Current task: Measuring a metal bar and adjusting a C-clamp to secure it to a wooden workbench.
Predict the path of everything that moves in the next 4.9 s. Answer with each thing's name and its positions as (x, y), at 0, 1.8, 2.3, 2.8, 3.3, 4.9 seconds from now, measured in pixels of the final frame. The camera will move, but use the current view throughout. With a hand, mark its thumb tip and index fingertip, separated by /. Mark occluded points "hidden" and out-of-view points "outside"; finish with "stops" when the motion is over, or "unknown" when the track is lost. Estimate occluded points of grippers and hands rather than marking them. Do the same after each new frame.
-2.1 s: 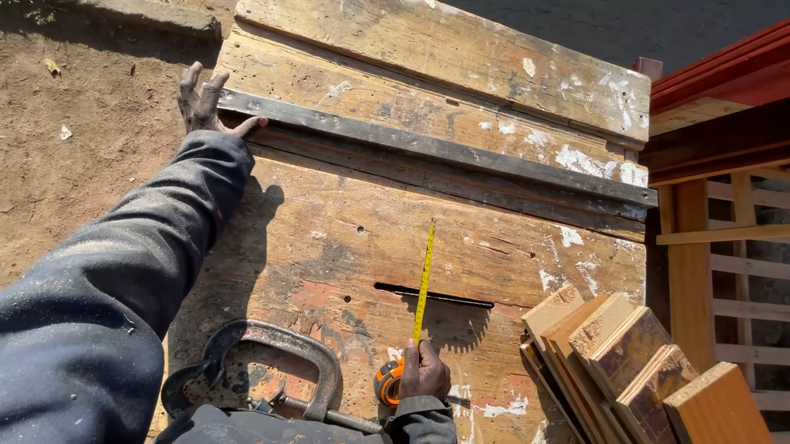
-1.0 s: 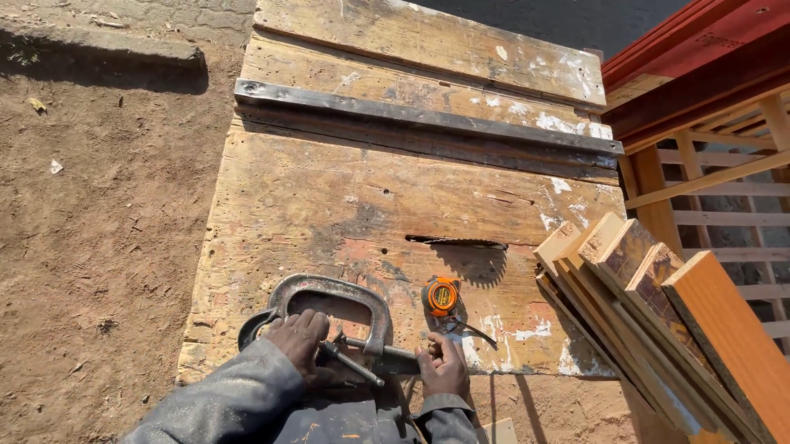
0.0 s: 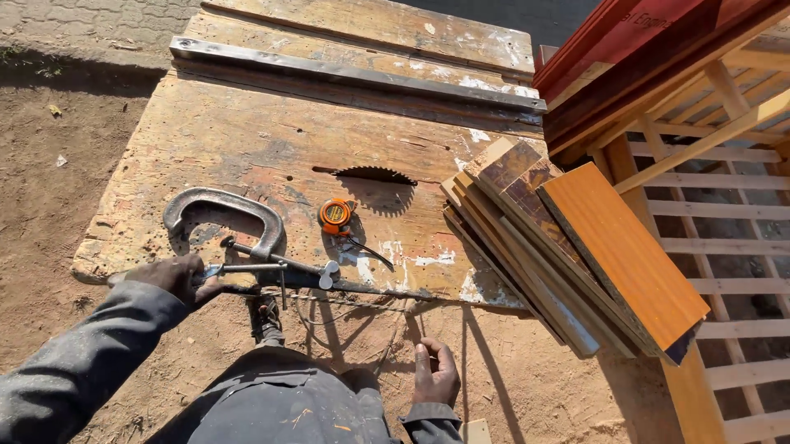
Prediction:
small metal C-clamp: (210, 273) outside outside (695, 98) (598, 27) (560, 82)
left hand: (230, 280)/(199, 283) outside outside/(776, 171) (624, 79)/(587, 87) (550, 77)/(542, 87) (514, 127)/(510, 112)
right hand: (421, 348)/(421, 343) outside/(787, 323) (788, 220)/(766, 220) unknown

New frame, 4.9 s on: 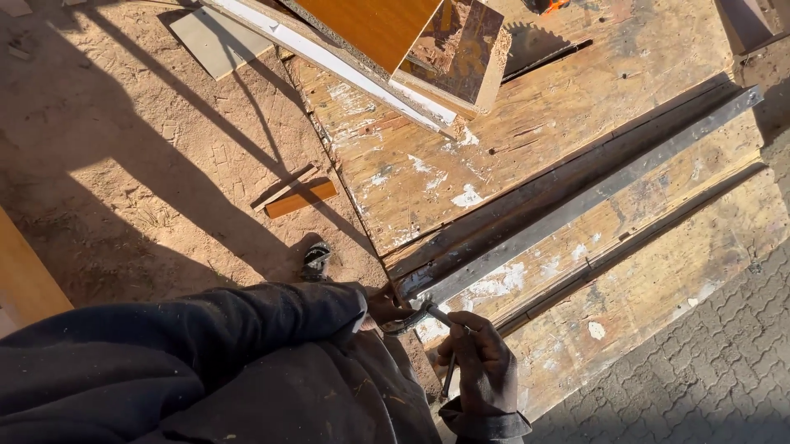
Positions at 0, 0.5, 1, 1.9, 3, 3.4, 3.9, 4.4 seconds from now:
left hand: (398, 288)/(414, 304) (420, 310)/(419, 278) (421, 311)/(426, 279) (419, 310)/(419, 297) (417, 309)/(423, 291) (418, 312)/(414, 297) (416, 312)/(410, 299) (414, 311)/(411, 290)
right hand: (456, 326)/(448, 315) (458, 335)/(469, 320) (458, 325)/(463, 311) (454, 326)/(453, 309) (456, 331)/(464, 318) (446, 331)/(452, 305) (442, 320)/(445, 303) (443, 332)/(455, 318)

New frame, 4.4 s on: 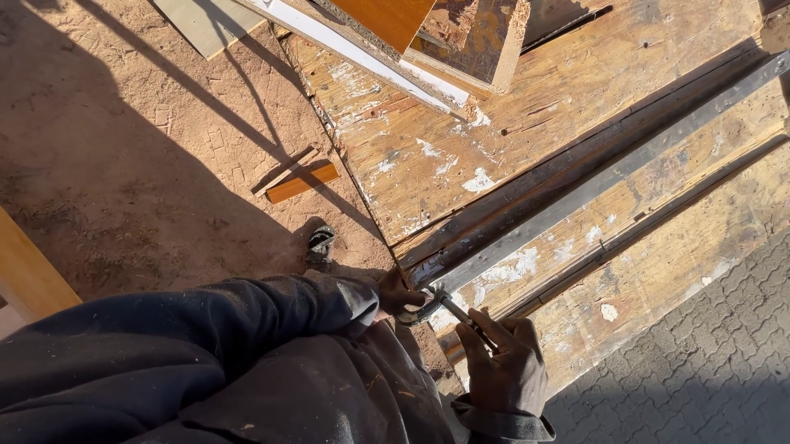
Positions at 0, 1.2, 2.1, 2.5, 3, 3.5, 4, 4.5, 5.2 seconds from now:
left hand: (425, 298)/(421, 277) (430, 300)/(432, 290) (431, 297)/(425, 264) (429, 296)/(424, 260) (429, 295)/(402, 273) (435, 295)/(401, 273) (413, 278)/(407, 277) (436, 301)/(433, 273) (428, 302)/(431, 287)
right hand: (460, 325)/(471, 310) (476, 299)/(506, 272) (451, 315)/(482, 302) (453, 286)/(473, 299) (456, 311)/(453, 302) (454, 285)/(463, 312) (447, 295)/(448, 296) (447, 307)/(447, 330) (480, 289)/(454, 307)

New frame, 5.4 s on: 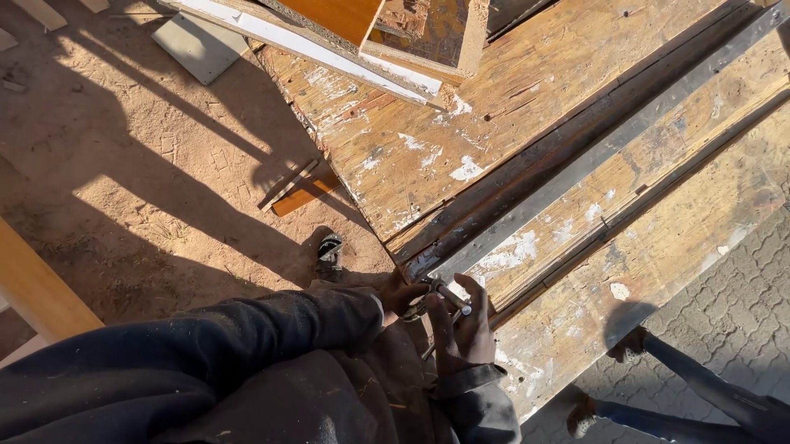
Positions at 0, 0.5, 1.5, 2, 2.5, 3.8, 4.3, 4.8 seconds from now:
left hand: (429, 288)/(432, 280) (433, 292)/(435, 276) (422, 290)/(409, 275) (421, 252)/(395, 239) (454, 267)/(421, 246) (152, 119)/(161, 119) outside outside
right hand: (435, 296)/(448, 282) (424, 358)/(447, 333) (408, 293)/(412, 290) (389, 278)/(380, 285) (421, 260)/(417, 241) unknown

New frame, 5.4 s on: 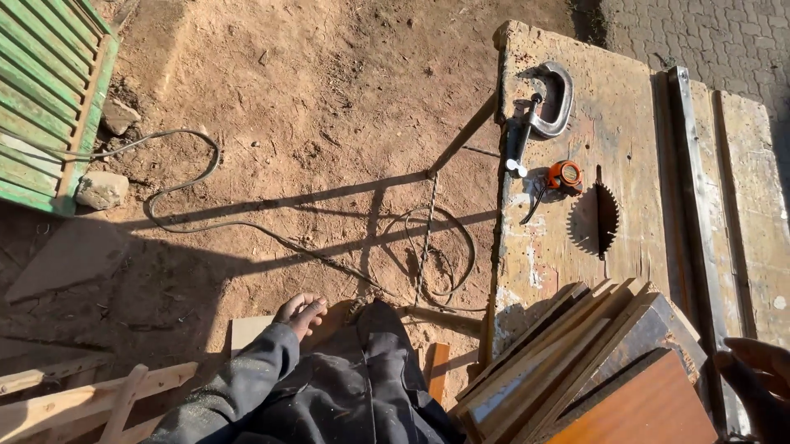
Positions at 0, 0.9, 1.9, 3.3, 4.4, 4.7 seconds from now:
orange tape measure: (564, 176) (564, 176) (572, 141) (522, 135) (532, 172) (535, 171)
long dark metal bar: (704, 241) (704, 241) (704, 241) (704, 241) (663, 239) (665, 233)
left hand: (322, 298)/(321, 304) (500, 94)/(496, 102) (640, 63)/(622, 73) (742, 60)/(726, 64) (676, 58)/(675, 58) (677, 64)/(700, 44)
right hand: (716, 355)/(724, 339) (656, 181)/(643, 190) (621, 93)/(616, 112) (579, 112)/(571, 114) (590, 156)/(582, 151) (594, 156)/(586, 150)

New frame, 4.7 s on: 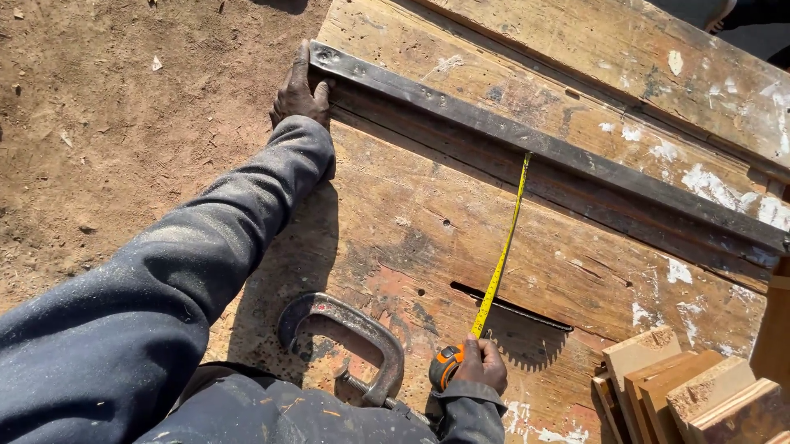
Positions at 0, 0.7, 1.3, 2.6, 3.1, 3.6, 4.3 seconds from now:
left hand: (326, 86)/(301, 41) (329, 80)/(302, 55) stops

